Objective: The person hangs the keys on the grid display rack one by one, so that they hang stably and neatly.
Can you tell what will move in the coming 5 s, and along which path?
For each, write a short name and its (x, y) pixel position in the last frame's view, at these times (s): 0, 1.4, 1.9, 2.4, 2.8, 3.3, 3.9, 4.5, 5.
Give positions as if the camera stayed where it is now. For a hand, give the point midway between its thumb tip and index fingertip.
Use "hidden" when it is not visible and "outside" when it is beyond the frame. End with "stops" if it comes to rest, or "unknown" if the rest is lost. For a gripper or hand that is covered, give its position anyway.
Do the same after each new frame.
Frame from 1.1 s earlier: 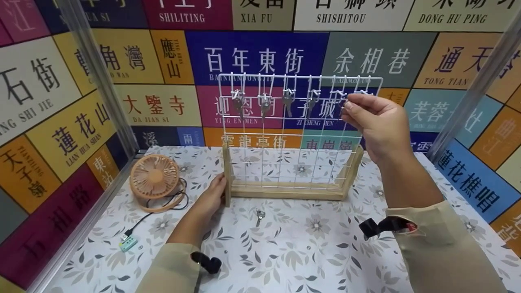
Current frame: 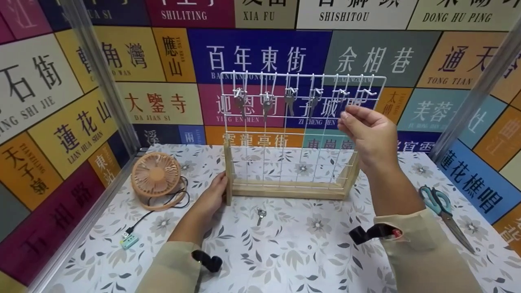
small silver key: (260, 216) (260, 216) (260, 216) (261, 216) (261, 218) (261, 210) (277, 180) (309, 159) (360, 121)
right hand: (347, 108) (268, 184) (264, 199) (263, 204) (264, 205) (267, 197) (284, 168) (317, 143) (366, 108)

